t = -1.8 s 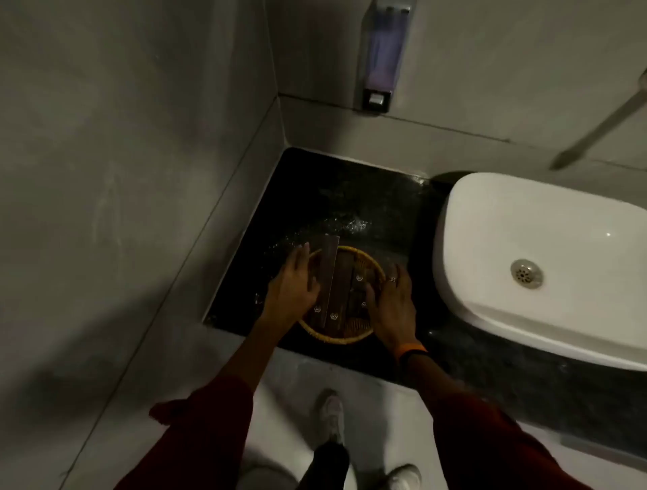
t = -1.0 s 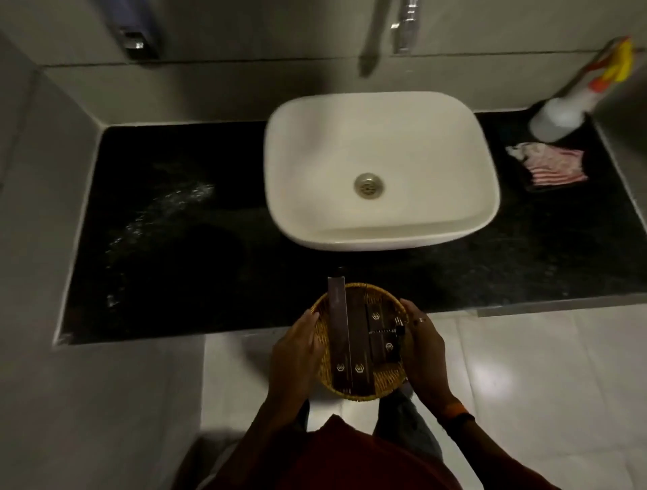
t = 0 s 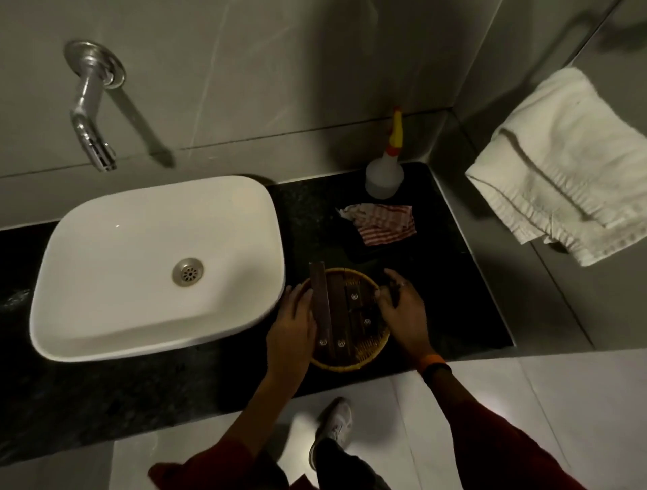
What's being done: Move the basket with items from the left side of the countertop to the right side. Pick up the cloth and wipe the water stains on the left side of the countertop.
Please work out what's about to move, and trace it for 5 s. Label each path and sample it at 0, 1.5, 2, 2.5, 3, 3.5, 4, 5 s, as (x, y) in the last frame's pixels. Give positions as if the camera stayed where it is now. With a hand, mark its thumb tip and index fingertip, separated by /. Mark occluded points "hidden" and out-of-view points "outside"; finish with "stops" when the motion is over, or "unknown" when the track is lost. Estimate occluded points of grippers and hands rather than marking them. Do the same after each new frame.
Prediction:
round wicker basket with brown boxes: (344, 319) (386, 317) stops
red and white checked cloth: (382, 222) (184, 330) (8, 443) (66, 383) (39, 302) outside outside outside
left hand: (311, 314)/(309, 293) (128, 284)/(159, 287) outside outside (0, 398)/outside outside (6, 315)/(16, 286) outside
right hand: (378, 291)/(385, 271) (130, 287)/(143, 278) (1, 399)/(4, 399) (10, 387)/(67, 356) (2, 327)/(18, 289) outside outside/(42, 331) outside

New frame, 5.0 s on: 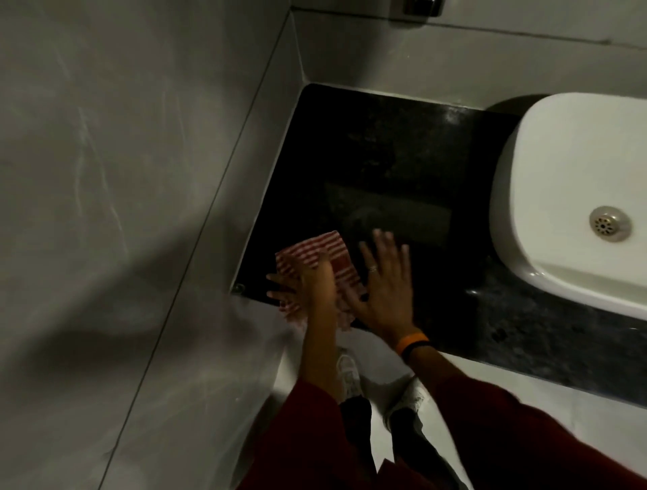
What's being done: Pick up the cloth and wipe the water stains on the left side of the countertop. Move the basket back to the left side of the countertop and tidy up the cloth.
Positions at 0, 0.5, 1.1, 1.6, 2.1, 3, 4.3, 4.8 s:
round wicker basket with brown boxes: outside outside outside outside outside outside (379, 264) (379, 259)
red and white checked cloth: (318, 275) (363, 302) (379, 263) (385, 178) (385, 170) (385, 170) (385, 170) (390, 166)
left hand: (327, 252)/(299, 255) (302, 240)/(296, 226) (333, 234)/(327, 210) (332, 235)/(327, 207) (334, 236)/(322, 212) outside (338, 267)/(330, 227) (364, 155)/(350, 142)
right hand: (340, 282)/(364, 239) (363, 340)/(351, 311) (384, 244)/(393, 223) (358, 193)/(374, 165) (378, 247)/(409, 213) outside (435, 270)/(441, 248) (405, 164)/(415, 181)

